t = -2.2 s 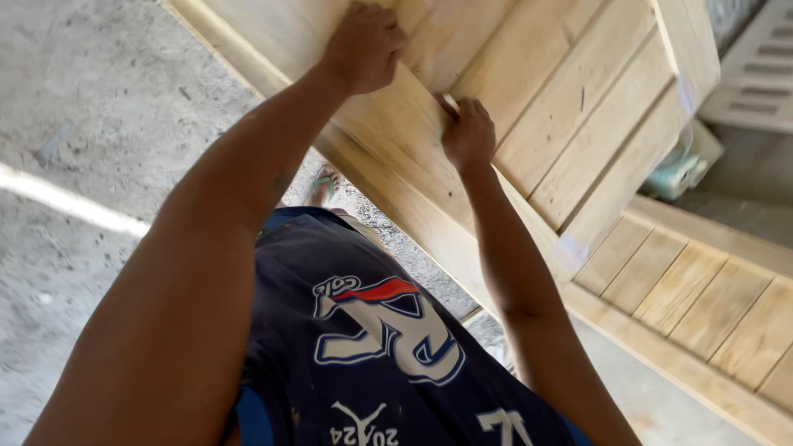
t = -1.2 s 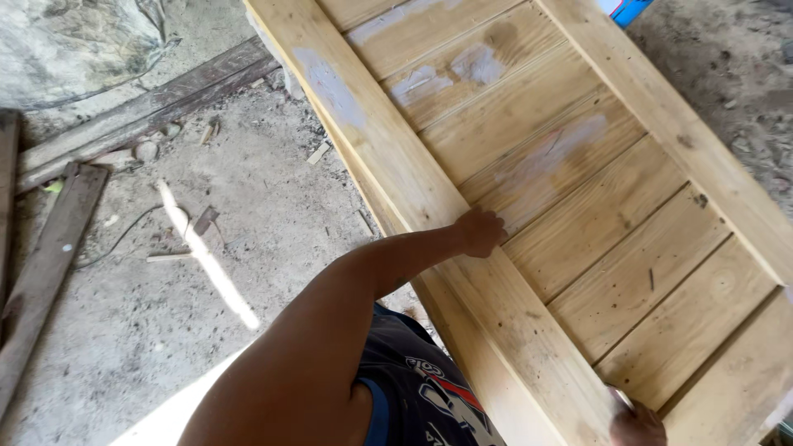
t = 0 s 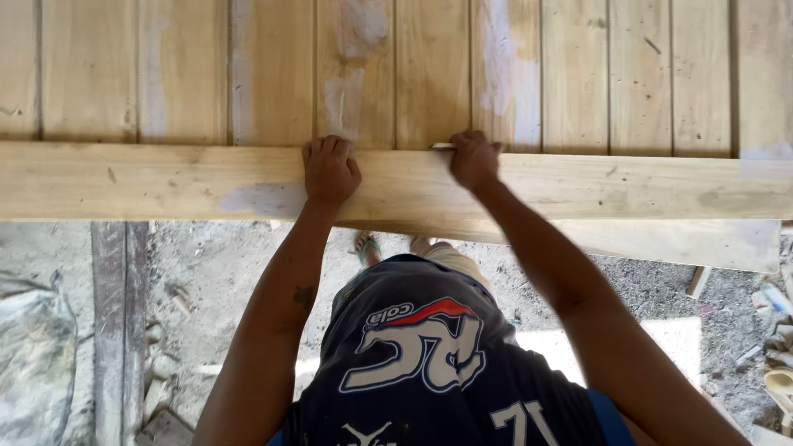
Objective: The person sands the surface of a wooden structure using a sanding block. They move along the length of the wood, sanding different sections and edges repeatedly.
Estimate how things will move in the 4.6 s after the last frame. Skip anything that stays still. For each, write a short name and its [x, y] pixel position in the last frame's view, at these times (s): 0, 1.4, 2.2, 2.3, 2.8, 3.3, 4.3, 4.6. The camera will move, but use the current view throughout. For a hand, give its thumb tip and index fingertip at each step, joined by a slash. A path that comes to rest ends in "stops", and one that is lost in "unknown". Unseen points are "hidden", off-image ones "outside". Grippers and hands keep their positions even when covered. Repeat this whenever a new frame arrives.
small thin sanding block: [445, 147] [405, 141] [468, 139] [508, 152] [732, 186] [652, 146] [510, 150] [512, 151]
left hand: [346, 156]/[347, 147] [344, 148]/[338, 144] [333, 143]/[328, 141] [333, 143]/[329, 144] [353, 144]/[351, 153] [567, 163]/[554, 153] [500, 154]/[503, 145] [491, 161]/[496, 150]
right hand: [469, 151]/[465, 143] [411, 145]/[418, 140] [489, 148]/[481, 140] [527, 152]/[521, 145] [744, 180]/[731, 176] [656, 143]/[653, 144] [623, 145]/[627, 135] [612, 153]/[611, 148]

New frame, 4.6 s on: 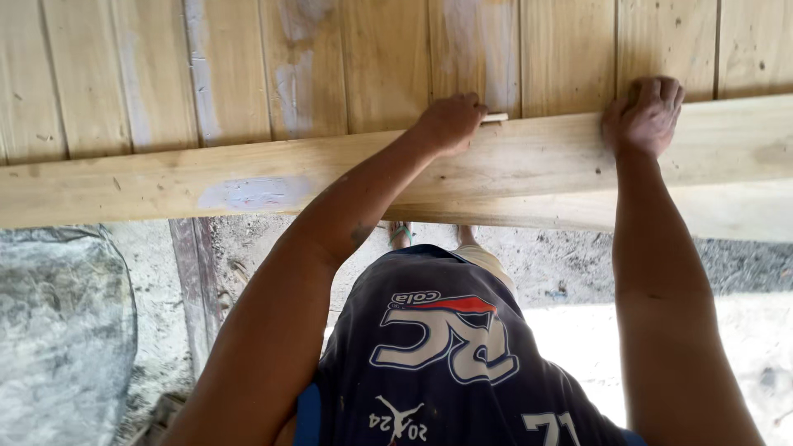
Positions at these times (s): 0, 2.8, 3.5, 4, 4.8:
small thin sanding block: [492, 119] [315, 120] [344, 139] [641, 144] [736, 86]
left hand: [468, 134]/[475, 120] [307, 128]/[311, 118] [342, 139]/[345, 133] [636, 150]/[647, 145] [716, 91]/[734, 82]

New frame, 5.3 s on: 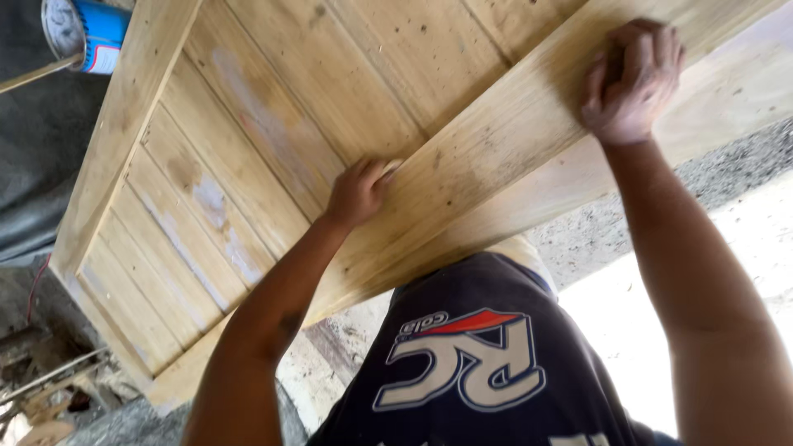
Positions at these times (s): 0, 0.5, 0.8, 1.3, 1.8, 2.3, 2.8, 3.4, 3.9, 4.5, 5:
small thin sanding block: [389, 168] [423, 143] [444, 128] [555, 33] [384, 173] [507, 74] [322, 246] [362, 208] [343, 207] [298, 262] [275, 262]
left hand: [397, 167]/[403, 154] outside [438, 136]/[444, 120] [548, 47]/[556, 24] [385, 184]/[390, 167] [488, 90]/[501, 78] [326, 251]/[329, 238] [359, 218]/[360, 208] [294, 271]/[288, 269] [253, 295]/[253, 294] [254, 297]/[250, 294]
right hand: [613, 48]/[609, 39] [629, 49]/[629, 34] [621, 43]/[614, 38] [631, 58]/[623, 56] [635, 65]/[623, 60] [644, 67]/[632, 64] [628, 54]/[631, 26] [398, 179]/[384, 176] [355, 203]/[352, 198] [298, 253]/[296, 255] [282, 262]/[278, 258]

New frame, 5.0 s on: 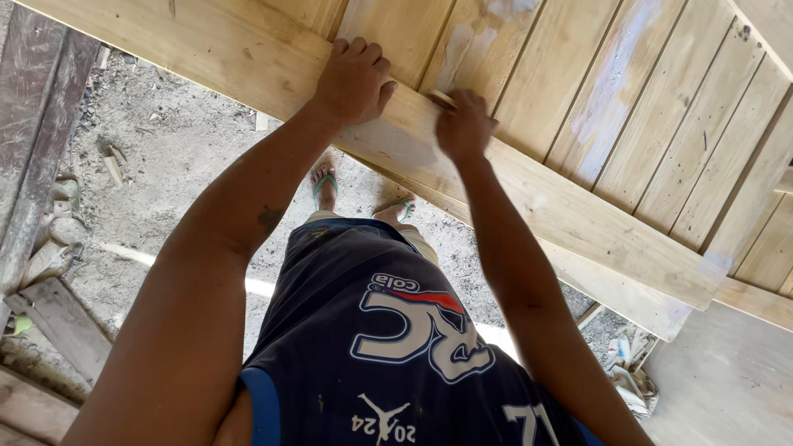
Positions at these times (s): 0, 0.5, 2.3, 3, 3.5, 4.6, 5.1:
small thin sanding block: [442, 100] [434, 93] [466, 120] [587, 181] [374, 60] [344, 51] [310, 18]
left hand: [390, 89]/[379, 74] [386, 81]/[382, 74] [300, 28]/[290, 31] [482, 148]/[474, 128] [303, 32]/[294, 23] outside outside
right hand: [458, 116]/[456, 106] [451, 107]/[451, 99] [460, 117]/[471, 114] [592, 179]/[587, 172] [389, 76]/[385, 64] [355, 62]/[359, 58] [325, 35]/[329, 28]

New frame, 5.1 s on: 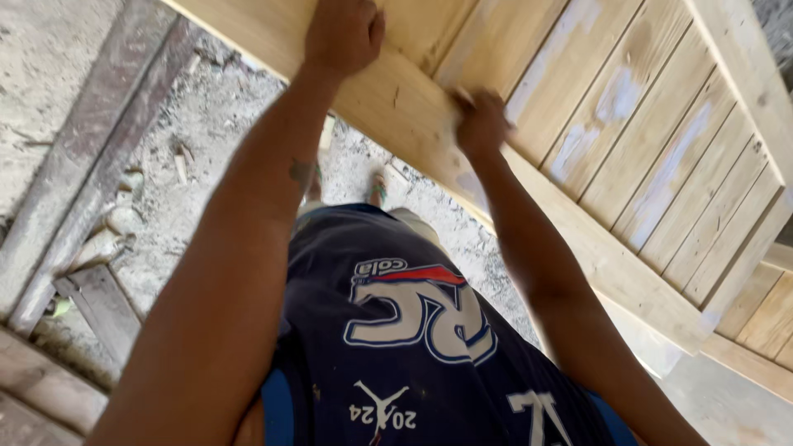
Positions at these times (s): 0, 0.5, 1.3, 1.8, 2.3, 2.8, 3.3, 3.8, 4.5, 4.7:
small thin sanding block: [462, 98] [581, 209] [606, 236] [466, 102] [460, 105] [431, 81] [392, 47] outside [462, 119] [428, 92]
left hand: [382, 15]/[369, 22] [367, 21]/[358, 26] [519, 173]/[509, 162] [388, 40]/[373, 32] outside outside outside outside [389, 76]/[400, 57] [394, 82]/[408, 70]
right hand: [472, 113]/[475, 108] [580, 207]/[576, 204] [605, 223]/[610, 225] [466, 100]/[470, 102] [451, 96]/[461, 99] [425, 72]/[431, 72] [372, 20]/[386, 27] outside [466, 124]/[470, 132] [452, 117]/[452, 108]

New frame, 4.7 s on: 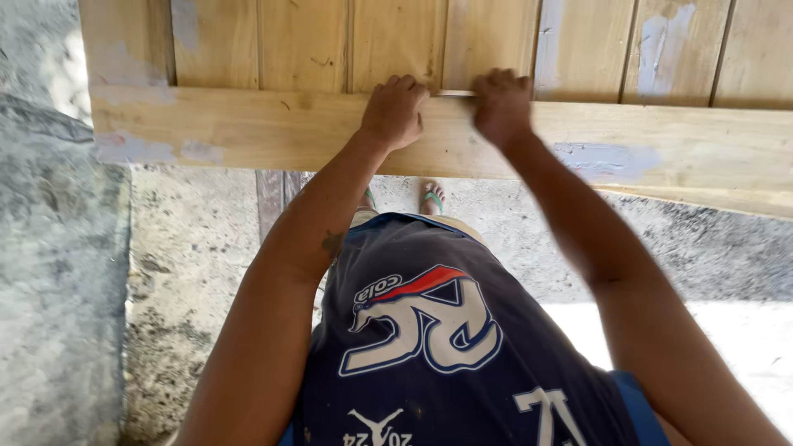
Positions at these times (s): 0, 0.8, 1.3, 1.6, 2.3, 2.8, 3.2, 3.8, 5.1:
small thin sanding block: [458, 94] [441, 89] [228, 81] [265, 78] [245, 83] [189, 85] [445, 90] [233, 82] [304, 96]
left hand: [413, 114]/[421, 96] [182, 100]/[184, 91] [105, 80]/[81, 56] [97, 75]/[76, 53] [84, 76]/[76, 57] [125, 58]/[98, 35] [238, 106]/[244, 91] [141, 62]/[148, 54] [254, 117]/[252, 81]
right hand: [494, 100]/[489, 92] [440, 89]/[451, 87] [237, 84]/[243, 76] [261, 80]/[270, 76] [246, 83]/[251, 78] [201, 85]/[195, 73] [458, 89]/[443, 85] [245, 88]/[237, 82] [327, 99]/[313, 90]

